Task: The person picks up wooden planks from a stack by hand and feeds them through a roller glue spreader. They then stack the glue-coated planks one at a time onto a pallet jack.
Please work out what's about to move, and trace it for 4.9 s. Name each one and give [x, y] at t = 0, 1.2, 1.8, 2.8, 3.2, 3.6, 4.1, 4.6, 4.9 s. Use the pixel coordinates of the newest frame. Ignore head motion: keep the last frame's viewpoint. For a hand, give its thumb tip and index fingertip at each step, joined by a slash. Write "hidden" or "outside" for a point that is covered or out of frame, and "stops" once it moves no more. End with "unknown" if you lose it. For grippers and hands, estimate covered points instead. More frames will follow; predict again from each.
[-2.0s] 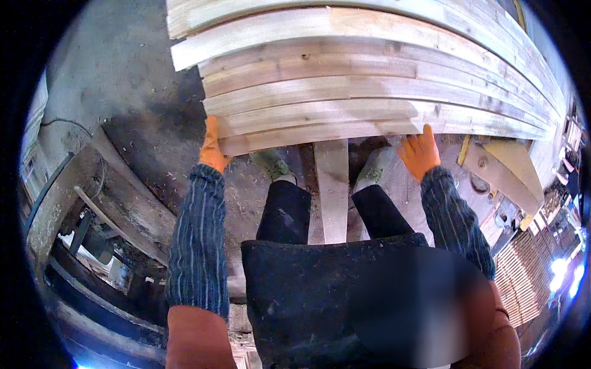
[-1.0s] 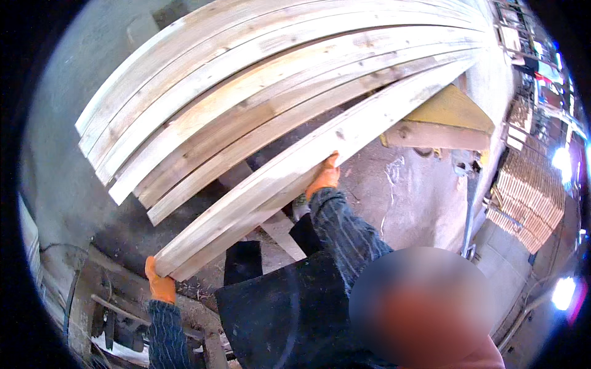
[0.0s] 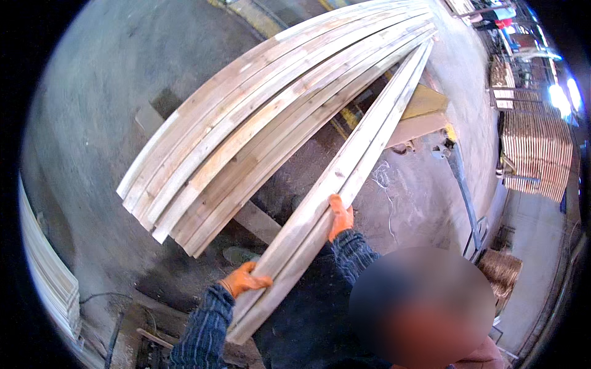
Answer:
bundle of long wooden planks: [346, 175] [416, 157] outside hidden hidden outside outside outside outside
left hand: [270, 287]/[264, 271] outside outside outside outside outside outside outside outside
right hand: [340, 199]/[340, 198] [434, 168]/[396, 152] [419, 152]/[384, 141] [507, 292]/[442, 240] outside/[237, 361] outside outside outside outside

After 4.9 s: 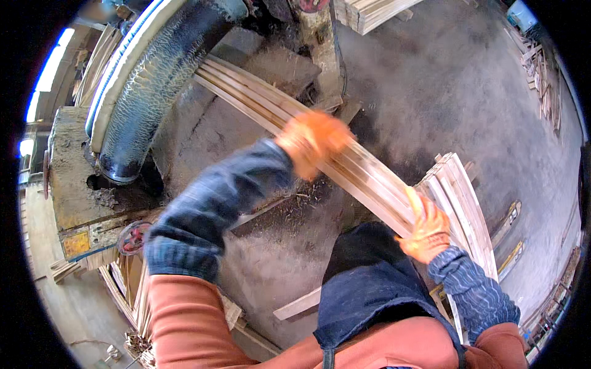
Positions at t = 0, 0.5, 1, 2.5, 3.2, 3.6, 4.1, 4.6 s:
bundle of long wooden planks: [286, 115] [264, 87] [276, 126] [110, 36] stops
left hand: [323, 154]/[350, 134] [287, 131]/[321, 107] [312, 174]/[306, 159] [306, 164]/[308, 154] [288, 184]/[285, 176] [282, 186]/[282, 179] [282, 193]/[281, 186] [345, 193]/[342, 180]
right hand: [399, 238]/[414, 187] [331, 176]/[347, 119] [344, 206]/[357, 180] [311, 137]/[322, 125] [383, 175]/[392, 169] [383, 176]/[392, 169] [393, 188]/[404, 181] [440, 248]/[442, 245]

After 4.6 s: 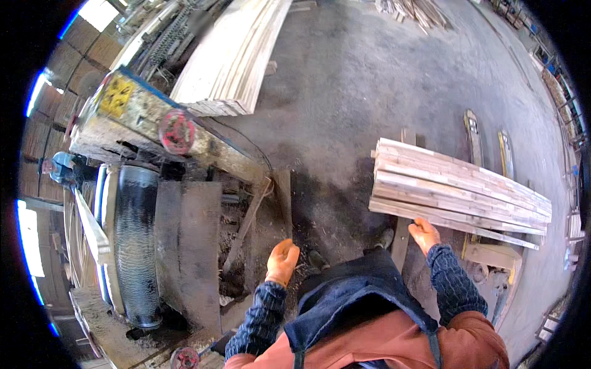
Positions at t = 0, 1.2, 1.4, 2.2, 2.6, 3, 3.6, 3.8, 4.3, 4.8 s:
bundle of long wooden planks: [457, 221] [457, 221] [457, 221] [457, 221] [457, 221] [432, 226] [438, 238] [441, 239] [450, 233] [445, 241]
left hand: [300, 251]/[294, 242] [254, 307]/[245, 322] [259, 297]/[247, 309] [325, 238]/[306, 232] [354, 226]/[347, 225] [365, 206]/[361, 207] [367, 229]/[365, 232] [372, 231]/[370, 237] [382, 227]/[382, 239] [393, 233]/[386, 242]
right hand: [413, 227]/[416, 221] [365, 178]/[365, 171] [379, 190]/[379, 184] [449, 243]/[449, 246] [434, 248]/[429, 249] [422, 227]/[418, 228] [424, 245]/[423, 248] [428, 247]/[430, 249] [444, 236]/[442, 240] [441, 236]/[445, 249]

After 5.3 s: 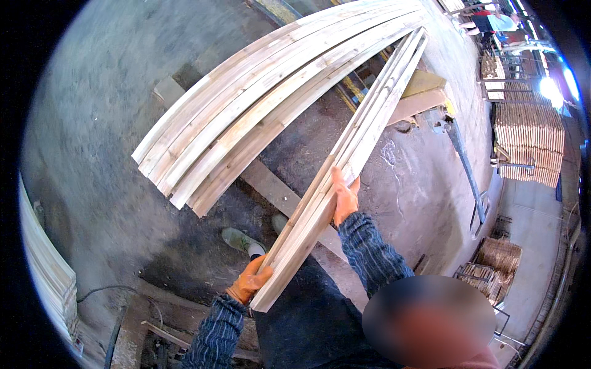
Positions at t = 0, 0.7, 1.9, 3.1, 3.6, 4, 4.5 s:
bundle of long wooden planks: [344, 166] [388, 188] [301, 351] [269, 348] outside outside outside
left hand: [272, 269]/[274, 256] [360, 258]/[324, 218] outside outside outside outside outside
right hand: [338, 171]/[350, 170] [305, 304]/[289, 288] [444, 186]/[411, 158] outside [354, 342]/outside outside [338, 350]/outside

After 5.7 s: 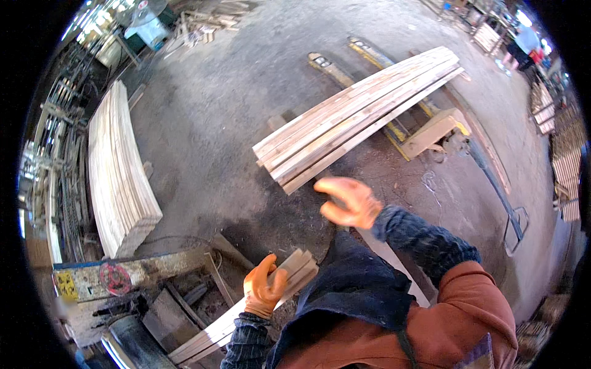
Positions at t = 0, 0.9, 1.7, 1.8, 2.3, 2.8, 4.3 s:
bundle of long wooden planks: [379, 118] [379, 118] [350, 166] [352, 167] [369, 167] [364, 145] [328, 194]
left hand: [282, 274]/[274, 263] [280, 205]/[275, 208] [274, 179]/[274, 183] [274, 181]/[273, 186] [304, 172]/[301, 177] [322, 176]/[314, 177] [217, 335]/[198, 323]
right hand: [326, 212]/[321, 188] [337, 170]/[337, 171] [319, 148]/[314, 154] [322, 149]/[317, 155] [330, 152]/[324, 159] [302, 203]/[298, 200] [354, 176]/[331, 173]

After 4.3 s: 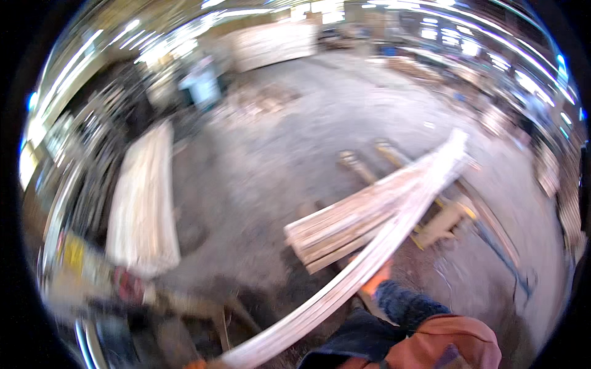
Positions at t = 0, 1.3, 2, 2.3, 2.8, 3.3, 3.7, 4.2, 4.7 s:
bundle of long wooden planks: [360, 272] [381, 287] [366, 301] [356, 308] [344, 310] [331, 320] hidden hidden hidden
left hand: [228, 366]/[211, 350] [309, 330]/[299, 317] [325, 337]/[308, 315] [302, 342]/[290, 328] [314, 336]/[311, 312] [298, 340]/[290, 320] [291, 353]/[284, 335] [305, 331]/[292, 330] [309, 289]/[303, 282]
right hand: [389, 252]/[371, 249] [329, 325]/[305, 309] [358, 308]/[337, 290] [378, 299]/[356, 277] [370, 297]/[357, 273] [364, 286]/[364, 261] [387, 287]/[391, 273] [389, 268]/[393, 263] [367, 266]/[366, 267]

